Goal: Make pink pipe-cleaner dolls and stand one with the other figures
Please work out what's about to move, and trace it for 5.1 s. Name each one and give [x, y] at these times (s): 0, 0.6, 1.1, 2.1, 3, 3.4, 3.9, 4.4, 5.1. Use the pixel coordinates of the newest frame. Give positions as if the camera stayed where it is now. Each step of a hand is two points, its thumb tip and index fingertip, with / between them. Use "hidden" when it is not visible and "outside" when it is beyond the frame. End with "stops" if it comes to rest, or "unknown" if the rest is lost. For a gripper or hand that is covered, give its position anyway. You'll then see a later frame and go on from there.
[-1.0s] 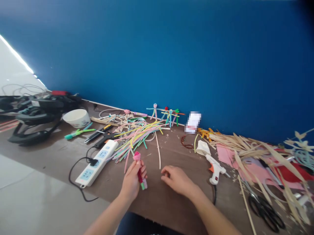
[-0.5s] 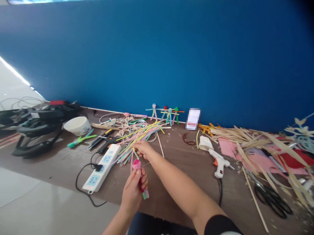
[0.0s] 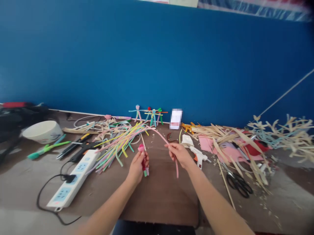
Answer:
pink pipe-cleaner doll: [144, 161] [164, 165] [167, 171] [167, 172] [167, 164] [166, 163] [165, 163] [161, 163] [172, 183]
long pink pipe cleaner: [166, 142] [188, 185] [190, 192] [195, 211] [196, 214] [195, 218] [194, 219] [187, 197] [167, 173]
left hand: [147, 152]/[147, 155] [168, 155]/[168, 160] [173, 162]/[172, 166] [169, 162]/[170, 166] [168, 163]/[169, 169] [167, 163]/[166, 170] [165, 164]/[164, 170] [161, 164]/[158, 169] [168, 187]/[166, 193]
right hand: [168, 146]/[164, 146] [188, 187]/[184, 188] [177, 168]/[176, 165] [176, 166]/[172, 166] [176, 168]/[173, 168] [173, 170]/[170, 170] [172, 171]/[169, 170] [173, 173]/[173, 175] [169, 167]/[167, 170]

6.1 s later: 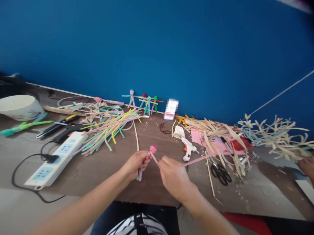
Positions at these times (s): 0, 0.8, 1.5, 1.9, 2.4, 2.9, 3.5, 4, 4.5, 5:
pink pipe-cleaner doll: [149, 157] [154, 158] [152, 164] [152, 161] [149, 159] [150, 161] [150, 156] [155, 144] [154, 146] [154, 150]
long pink pipe cleaner: [189, 163] [190, 168] [164, 154] [184, 164] [187, 172] [164, 150] [186, 164] [165, 146] [189, 162] [192, 166]
left hand: [151, 154]/[149, 158] [156, 157]/[154, 162] [157, 156]/[156, 162] [157, 152]/[156, 159] [154, 149]/[152, 155] [157, 153]/[155, 158] [155, 146]/[154, 152] [158, 136]/[158, 140] [159, 139]/[158, 140] [160, 142]/[159, 144]
right hand: [162, 166]/[160, 170] [166, 155]/[163, 155] [163, 155]/[162, 157] [159, 158]/[156, 159] [162, 161]/[156, 155] [166, 150]/[165, 151] [164, 157]/[160, 158] [161, 140]/[160, 140] [159, 143]/[159, 145] [162, 142]/[161, 144]

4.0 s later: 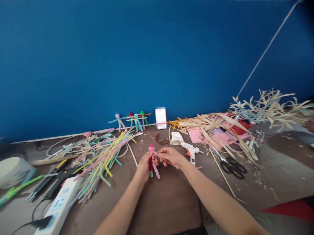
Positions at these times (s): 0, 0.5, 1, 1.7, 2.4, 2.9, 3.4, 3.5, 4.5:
pink pipe-cleaner doll: [153, 162] [153, 164] [154, 168] [152, 165] [151, 166] [153, 166] [152, 170] [152, 170] [152, 163]
long pink pipe cleaner: [164, 160] [194, 168] [198, 171] [186, 167] [159, 156] [158, 159] [160, 160] [161, 161] [156, 142]
left hand: [153, 152]/[155, 156] [155, 154]/[156, 156] [158, 157]/[158, 160] [152, 154]/[153, 158] [153, 155]/[154, 157] [155, 156]/[157, 159] [156, 160]/[158, 163] [157, 160]/[159, 163] [151, 155]/[153, 154]
right hand: [158, 155]/[157, 155] [158, 158]/[159, 160] [161, 156]/[160, 158] [158, 161]/[153, 160] [159, 157]/[158, 159] [157, 160]/[160, 162] [158, 162]/[162, 162] [159, 162]/[162, 162] [160, 156]/[159, 156]

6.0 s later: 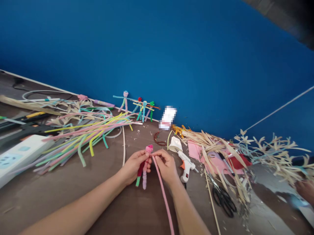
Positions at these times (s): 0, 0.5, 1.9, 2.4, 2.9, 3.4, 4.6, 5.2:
pink pipe-cleaner doll: [145, 166] [143, 166] [145, 153] [140, 156] [144, 159] [141, 164] [145, 159] [140, 160]
long pink pipe cleaner: [163, 191] [164, 194] [151, 156] [149, 194] [161, 191] [161, 195] [172, 196] [180, 183]
left hand: [152, 154]/[151, 157] [150, 155]/[151, 158] [150, 152]/[148, 158] [148, 149]/[144, 155] [151, 153]/[150, 154] [151, 157]/[150, 160] [152, 157]/[150, 161] [149, 151]/[144, 156]
right hand: [157, 156]/[152, 157] [152, 159]/[152, 161] [155, 160]/[149, 157] [152, 157]/[147, 160] [153, 157]/[152, 160] [150, 161]/[153, 163] [157, 156]/[155, 159] [152, 160]/[148, 158]

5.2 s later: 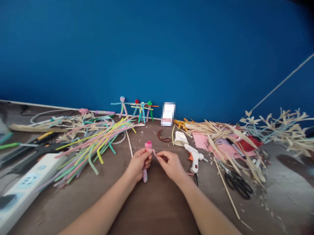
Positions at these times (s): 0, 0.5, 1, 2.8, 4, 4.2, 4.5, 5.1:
pink pipe-cleaner doll: [147, 160] [151, 157] [146, 158] [145, 155] [149, 165] [153, 164] [156, 160] [151, 166]
long pink pipe cleaner: [189, 174] [160, 154] [187, 168] [188, 167] [158, 154] [161, 152] [164, 149] [159, 154]
left hand: [153, 150]/[150, 155] [159, 154]/[155, 157] [152, 149]/[147, 154] [152, 149]/[147, 153] [156, 153]/[154, 158] [157, 153]/[160, 157] [160, 155]/[162, 158] [158, 154]/[158, 153]
right hand: [159, 157]/[154, 156] [164, 152]/[161, 155] [159, 159]/[153, 155] [161, 158]/[158, 159] [159, 156]/[158, 156] [163, 152]/[162, 153] [165, 150]/[165, 152] [161, 154]/[161, 157]

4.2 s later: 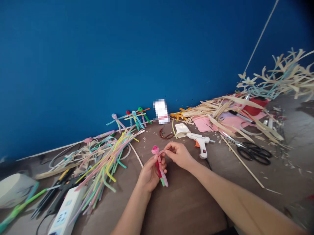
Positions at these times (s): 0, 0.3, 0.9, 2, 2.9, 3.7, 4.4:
long pink pipe cleaner: [163, 151] [166, 148] [163, 154] [162, 156] [195, 160] [162, 154] [164, 154]
left hand: [159, 155]/[164, 156] [162, 155]/[166, 157] [161, 155]/[161, 154] [159, 156]/[157, 158] [156, 153]/[155, 160] [159, 155]/[160, 157] [157, 155]/[157, 157]
right hand: [165, 151]/[165, 153] [167, 148]/[168, 150] [164, 154]/[165, 156] [165, 156]/[165, 159] [164, 157]/[163, 159] [166, 153]/[164, 156] [166, 152]/[165, 154]

